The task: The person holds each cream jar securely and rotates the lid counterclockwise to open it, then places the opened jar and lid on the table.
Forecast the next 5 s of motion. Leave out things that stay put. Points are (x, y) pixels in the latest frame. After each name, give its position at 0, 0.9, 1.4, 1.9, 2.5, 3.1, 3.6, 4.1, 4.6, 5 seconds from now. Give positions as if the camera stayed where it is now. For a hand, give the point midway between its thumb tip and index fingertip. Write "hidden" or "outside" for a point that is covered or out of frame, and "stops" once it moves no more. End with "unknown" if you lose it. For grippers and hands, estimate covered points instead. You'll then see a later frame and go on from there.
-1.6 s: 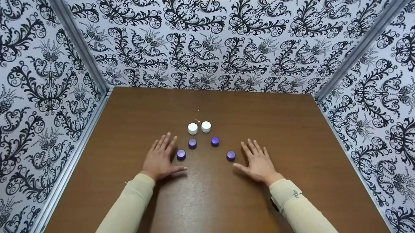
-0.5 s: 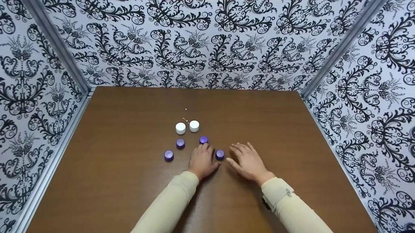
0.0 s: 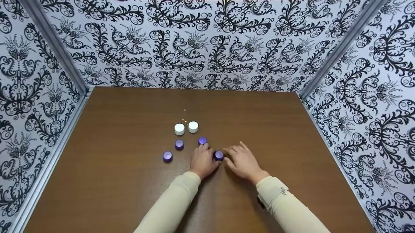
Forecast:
small purple cream jar: (219, 157) (213, 158) (213, 159) stops
purple jar lid with white lining: (219, 154) (215, 156) (215, 156) (215, 157) (214, 159) stops
right hand: (226, 156) (218, 156) (219, 159) (218, 160) (218, 161) (217, 160) stops

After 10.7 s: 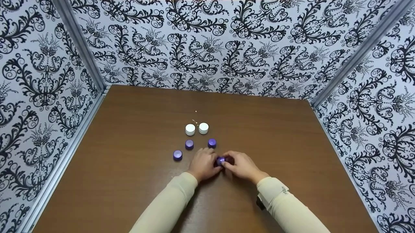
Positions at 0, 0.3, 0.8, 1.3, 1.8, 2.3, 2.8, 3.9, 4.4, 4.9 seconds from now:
purple jar lid with white lining: (222, 160) (223, 160) (223, 160) (226, 159) (227, 159) (228, 158) (228, 158) (231, 159) stops
right hand: (223, 162) (224, 162) (224, 162) (226, 161) (228, 161) (227, 161) (227, 160) (231, 162) stops

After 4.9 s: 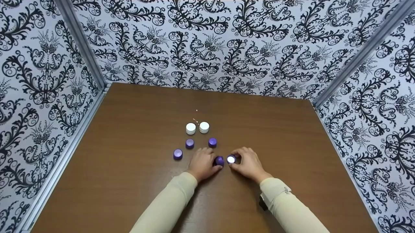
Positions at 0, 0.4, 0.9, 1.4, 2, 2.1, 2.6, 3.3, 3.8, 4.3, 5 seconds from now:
left hand: (220, 164) (220, 163) (220, 163) (218, 164) (218, 163) (218, 164) (218, 164) (212, 147) stops

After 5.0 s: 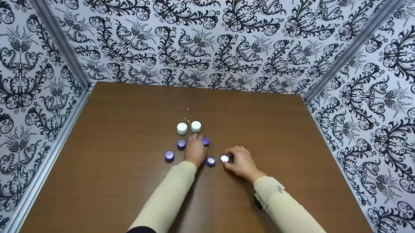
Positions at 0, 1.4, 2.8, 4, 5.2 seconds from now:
right hand: (225, 161) (226, 161) (225, 155) (214, 148) (214, 146)

